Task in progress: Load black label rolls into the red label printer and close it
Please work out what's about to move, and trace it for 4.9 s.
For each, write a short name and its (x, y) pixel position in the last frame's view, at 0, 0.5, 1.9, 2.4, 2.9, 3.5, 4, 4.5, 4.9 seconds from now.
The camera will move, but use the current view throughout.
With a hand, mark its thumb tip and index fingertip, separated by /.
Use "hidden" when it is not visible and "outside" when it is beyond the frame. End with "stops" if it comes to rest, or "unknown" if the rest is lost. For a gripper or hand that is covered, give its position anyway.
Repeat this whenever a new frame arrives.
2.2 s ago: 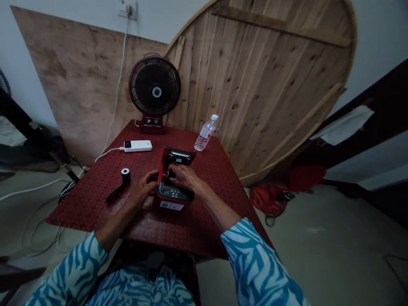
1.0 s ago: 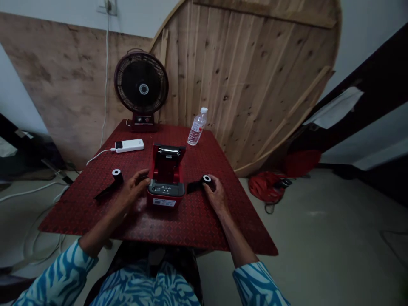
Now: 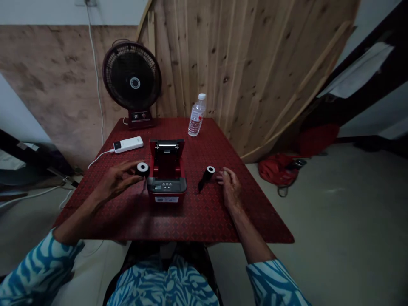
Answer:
black label roll with white core: (143, 171) (168, 171) hidden hidden hidden hidden hidden hidden hidden
left hand: (142, 179)/(143, 165) (170, 171)/(170, 170) (162, 190)/(167, 189) (164, 197)/(168, 193) (163, 198)/(169, 192) (165, 199)/(159, 176) (157, 192)/(155, 171) (156, 192)/(156, 172) (162, 194)/(159, 173)
right hand: (224, 172)/(222, 168) (224, 171)/(218, 168) (235, 173)/(230, 168) (191, 151)/(186, 146) (188, 163)/(182, 165) (188, 181)/(180, 178) (186, 178)/(177, 175) (183, 178)/(177, 174) (188, 181)/(178, 176)

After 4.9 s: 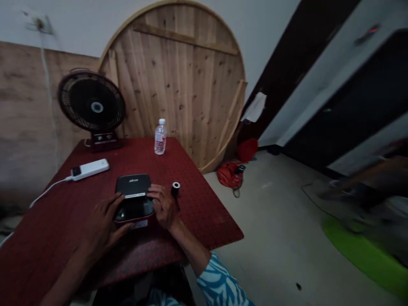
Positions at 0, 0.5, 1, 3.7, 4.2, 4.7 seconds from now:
black label roll with white core: hidden hidden hidden (134, 189) (112, 196) (90, 204)
left hand: (130, 220)/(125, 198) (130, 222)/(126, 201) (116, 205)/(114, 191) (134, 195)/(138, 192) unknown
right hand: (154, 201)/(145, 197) (156, 202)/(146, 199) (164, 200)/(156, 191) (196, 204)/(191, 202) (195, 205)/(191, 202) (187, 191)/(185, 182)

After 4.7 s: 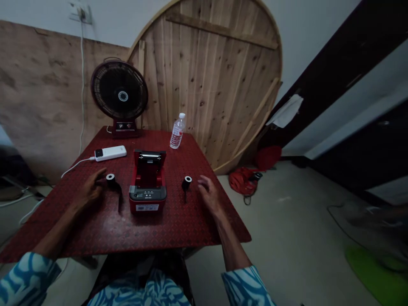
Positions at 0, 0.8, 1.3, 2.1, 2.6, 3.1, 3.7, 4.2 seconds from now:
black label roll with white core: (187, 183) (176, 200) (160, 198) (151, 180) (148, 181) hidden hidden hidden
left hand: (104, 184)/(106, 170) (163, 206)/(166, 194) (154, 206)/(154, 193) (127, 195)/(130, 187) (134, 191)/(139, 185) (144, 183)/(146, 186) (144, 202)/(150, 198) (139, 198)/(139, 183)
right hand: (198, 186)/(198, 177) (175, 208)/(174, 190) (166, 203)/(164, 188) (149, 184)/(144, 180) (149, 182)/(142, 182) (183, 180)/(177, 176) (165, 151)/(161, 149) (168, 185)/(161, 186)

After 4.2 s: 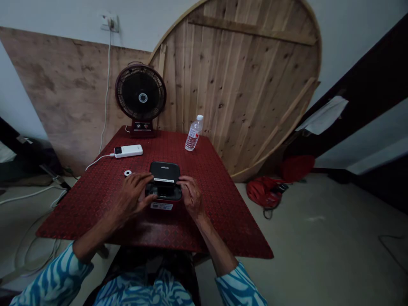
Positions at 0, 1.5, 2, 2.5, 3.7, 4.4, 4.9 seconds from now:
black label roll with white core: hidden hidden (164, 182) (164, 182) (163, 178) (205, 191) (204, 193)
black label roll with white core: (128, 174) (128, 174) (128, 174) (128, 174) (127, 179) (124, 176) (125, 186)
left hand: (154, 196)/(155, 181) (149, 186)/(150, 172) (149, 186)/(150, 173) (123, 177)/(122, 169) (131, 183)/(130, 177) (130, 181)/(126, 175) (126, 182)/(129, 173)
right hand: (183, 186)/(176, 186) (195, 189)/(187, 187) (194, 189)/(187, 187) (193, 189)/(187, 186) (162, 181)/(158, 175) (201, 189)/(202, 183) (201, 196)/(203, 185)

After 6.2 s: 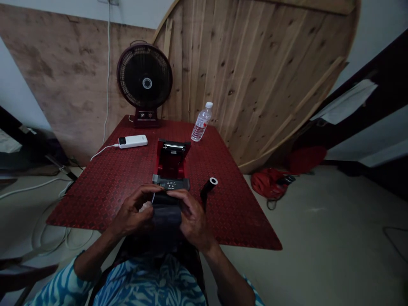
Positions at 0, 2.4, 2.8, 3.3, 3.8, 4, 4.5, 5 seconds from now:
black label roll with white core: (163, 201) (169, 166) hidden hidden hidden hidden hidden hidden
left hand: (154, 207)/(159, 193) (168, 172)/(171, 170) (168, 177)/(170, 178) (164, 197)/(170, 192) (164, 199)/(168, 192) (162, 195)/(164, 176) (156, 185)/(159, 172) (154, 178)/(156, 164)
right hand: (173, 207)/(165, 195) (223, 207)/(218, 202) (222, 207)/(217, 202) (206, 170)/(202, 160) (194, 171)/(187, 173) (191, 179)/(184, 178) (187, 183)/(181, 178) (245, 195)/(236, 189)

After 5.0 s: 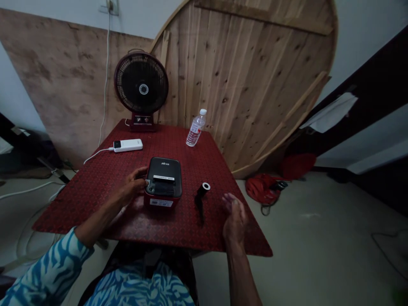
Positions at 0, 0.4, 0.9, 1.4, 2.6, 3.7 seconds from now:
left hand: (147, 183)/(150, 169) (148, 184)/(151, 169) (148, 177)/(150, 166) (154, 174)/(160, 165) (164, 185)/(169, 183) (168, 172)/(167, 175)
right hand: (236, 200)/(228, 194) (230, 202)/(225, 199) (229, 204)/(224, 199) stops

